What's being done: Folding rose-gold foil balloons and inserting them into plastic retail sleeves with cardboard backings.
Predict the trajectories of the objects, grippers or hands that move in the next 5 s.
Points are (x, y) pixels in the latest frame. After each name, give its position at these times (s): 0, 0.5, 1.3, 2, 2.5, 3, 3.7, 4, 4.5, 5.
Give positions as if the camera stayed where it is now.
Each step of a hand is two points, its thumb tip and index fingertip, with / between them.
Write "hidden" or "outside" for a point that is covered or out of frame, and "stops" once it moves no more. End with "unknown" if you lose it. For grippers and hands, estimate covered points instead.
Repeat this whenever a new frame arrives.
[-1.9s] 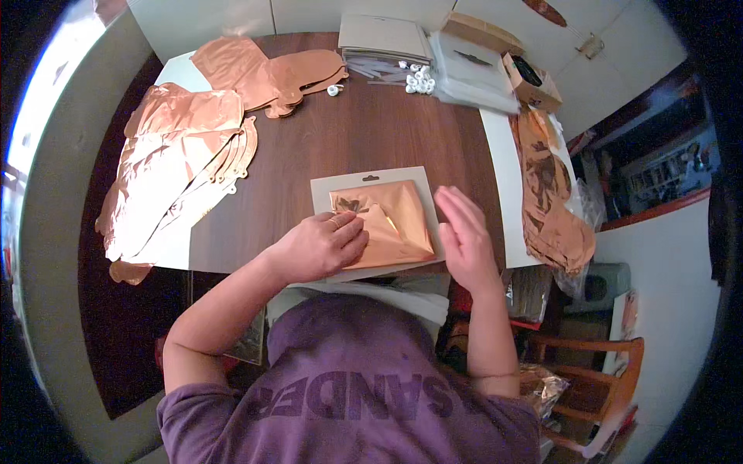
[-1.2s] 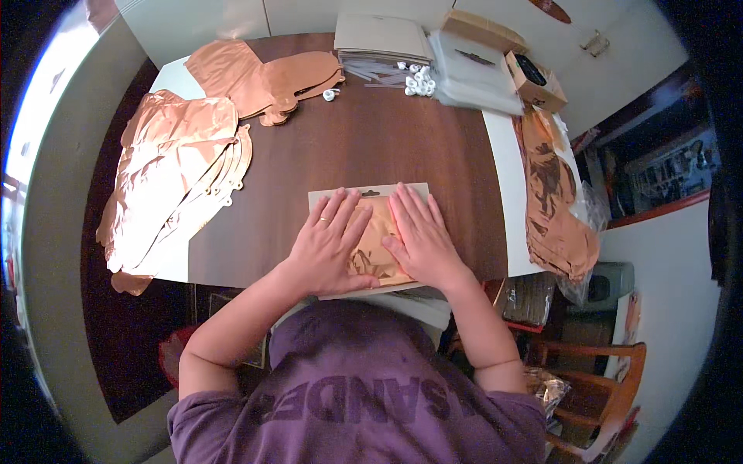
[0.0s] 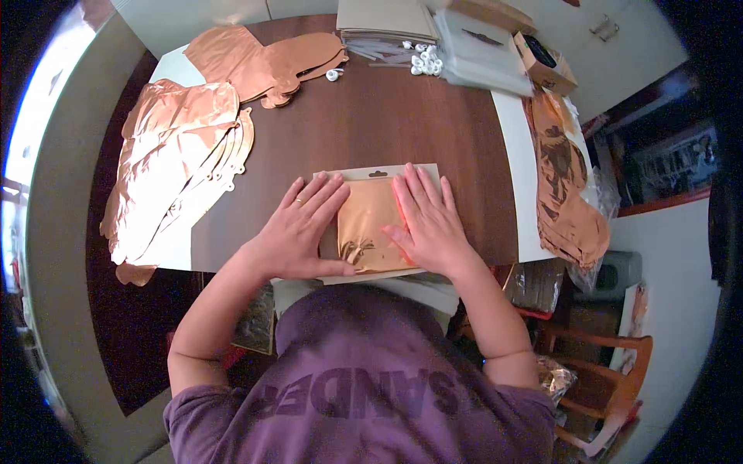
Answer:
folded rose-gold foil balloon: (370, 224) (377, 222) (410, 253) (470, 230) (484, 235) (495, 254) (428, 271) (432, 270) (439, 273) (418, 261)
cardboard backing card: (371, 222) (377, 220) (413, 251) (469, 226) (483, 229) (491, 247) (423, 269) (430, 267) (436, 271) (416, 258)
clear plastic sleeve: hidden hidden hidden (478, 64) (480, 64) (478, 129) (415, 167) (407, 172) (414, 179) (399, 170)
left hand: (353, 267)/(345, 185) (384, 242)/(357, 180) (399, 230)/(378, 165) (462, 58)/(457, 52) (465, 52)/(460, 49) (455, 107)/(449, 103) (388, 214)/(388, 196) (386, 222)/(383, 214) (391, 232)/(380, 224) (409, 224)/(412, 212)

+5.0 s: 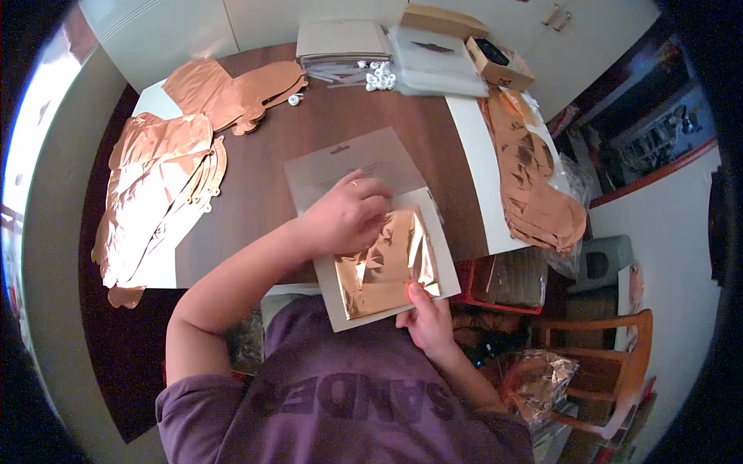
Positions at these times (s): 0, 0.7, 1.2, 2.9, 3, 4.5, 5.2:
folded rose-gold foil balloon: (389, 264) (380, 264) (373, 261) (362, 252) (364, 251) (360, 235) (356, 225)
cardboard backing card: (387, 262) (378, 261) (373, 257) (361, 253) (363, 251) (357, 236) (355, 223)
clear plastic sleeve: (360, 180) (362, 188) (368, 187) (361, 250) (363, 251) (357, 236) (355, 223)
left hand: (374, 228)/(375, 217) (378, 245)/(387, 232) (328, 220)/(334, 215) (346, 302)/(341, 251) (348, 300)/(341, 249) (367, 298)/(365, 239) (351, 281)/(357, 239)
right hand: (413, 284)/(408, 276) (400, 283)/(393, 282) (401, 288)/(390, 286) (398, 322)/(391, 297) (396, 321)/(387, 301) (384, 289)/(370, 285) (409, 298)/(413, 301)

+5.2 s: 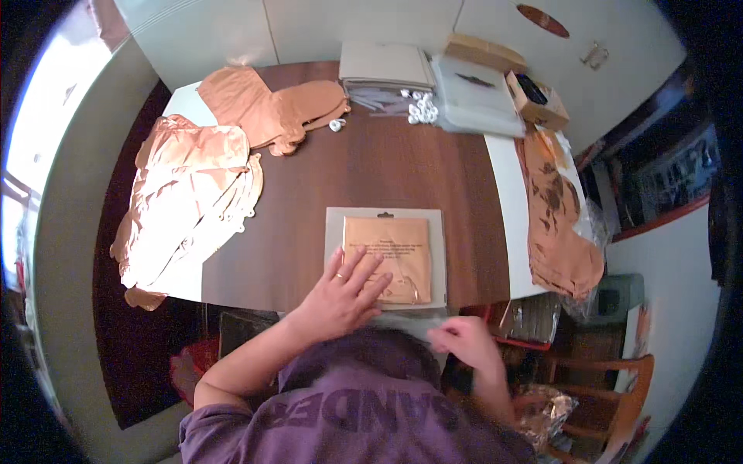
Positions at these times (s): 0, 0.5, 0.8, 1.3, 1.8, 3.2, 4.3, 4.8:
clear plastic straw: hidden (383, 117) (381, 140) (421, 324) (416, 301) hidden hidden hidden
left hand: (375, 313)/(387, 274) (377, 312)/(397, 280) (375, 315)/(392, 285) (374, 301)/(377, 292) (381, 304)/(383, 296) (399, 327)/(421, 296) (402, 332)/(423, 301) (282, 331)/(281, 331)
right hand: (429, 333)/(432, 335) (394, 122)/(393, 123) (398, 142)/(397, 135) (440, 333)/(439, 328) (442, 293)/(445, 288) (440, 310)/(447, 296) (426, 347)/(438, 339) (421, 319)/(431, 317)

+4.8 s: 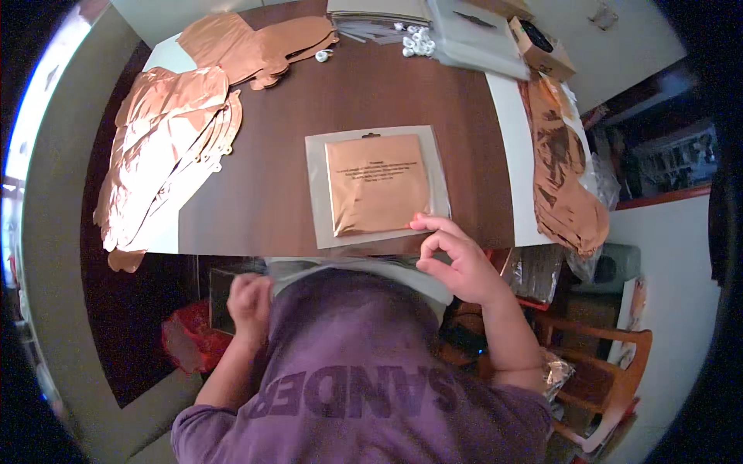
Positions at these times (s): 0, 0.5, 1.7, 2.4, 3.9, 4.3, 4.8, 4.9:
folded rose-gold foil balloon: (376, 184) (373, 185) (378, 186) (376, 195) (457, 230) (519, 314) hidden hidden
cardboard backing card: (375, 186) (371, 187) (375, 187) (376, 195) (459, 223) (521, 313) hidden hidden
clear plastic sleeve: (375, 186) (371, 187) (375, 187) (376, 195) (459, 223) (521, 313) hidden hidden
left hand: (267, 282)/(266, 282) (231, 314)/(227, 316) (326, 301)/(324, 271) (315, 246)/(309, 230) (352, 248)/(359, 218) (303, 249)/(312, 237) (271, 253)/(276, 241) (214, 244)/(211, 231)
right hand: (419, 264)/(429, 262) (420, 264)/(430, 259) (430, 264)/(424, 223) (424, 240)/(446, 219) (509, 233)/(516, 233) (543, 310)/(545, 310) (498, 263)/(503, 261) (491, 270)/(497, 265)

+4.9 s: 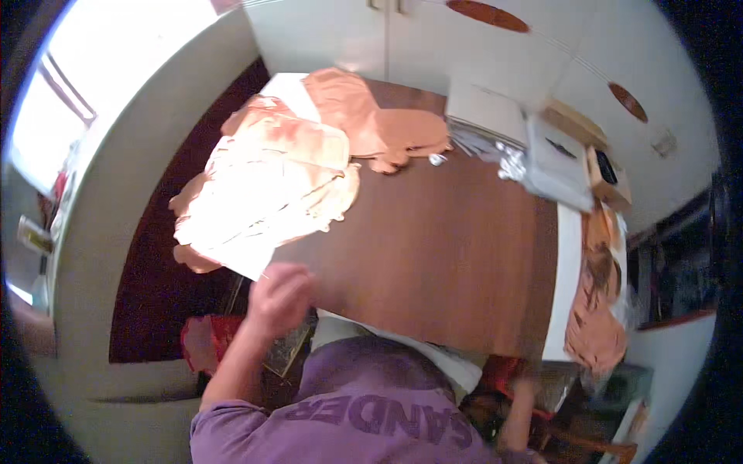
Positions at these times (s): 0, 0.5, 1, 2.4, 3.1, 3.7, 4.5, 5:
rose-gold letter A balloon: (267, 174) (261, 172) (260, 167) (452, 256) (440, 263) (413, 257) stops
rose-gold foil balloon with red valve: (597, 296) (597, 296) (597, 296) (597, 296) (597, 296) (597, 289) (594, 290) (663, 323)
left hand: (297, 287)/(301, 277) (234, 211)/(230, 209) (248, 192)/(248, 187) (393, 260)/(395, 226) (416, 261)/(427, 223) (487, 260)/(500, 226) (571, 258)/(577, 246) (576, 278)/(585, 240)
right hand: (512, 370)/(519, 367) (413, 303)/(417, 300) (268, 167)/(267, 165) (516, 287)/(503, 270) (572, 252)/(572, 250) (578, 243)/(585, 251) (583, 246)/(585, 251) (666, 333)/(665, 327)

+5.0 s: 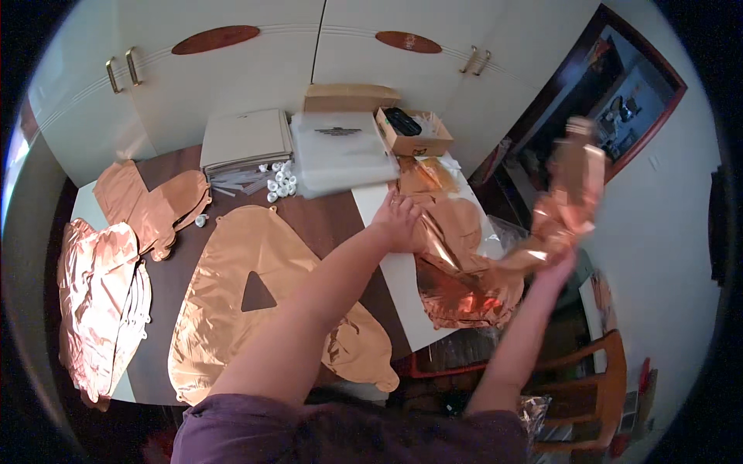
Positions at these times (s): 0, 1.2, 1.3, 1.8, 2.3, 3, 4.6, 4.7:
rose-gold foil balloon with red valve: (551, 226) (280, 306) stops
small white ribbon roll: (200, 220) (200, 220) (200, 220) (200, 220) (198, 224) (260, 207) stops
left hand: (416, 245)/(407, 204) (226, 358)/(207, 317) (226, 358)/(207, 318) (186, 305)/(177, 279) (173, 251)/(174, 244) (169, 256)/(167, 250) (157, 234)/(160, 227) (160, 232)/(162, 226)
right hand: (563, 233)/(556, 228) (237, 271)/(249, 267) (243, 275)/(250, 262) (264, 278)/(267, 246) (201, 224)/(210, 217) (199, 239)/(197, 225) (170, 220)/(172, 220) (169, 215)/(170, 214)

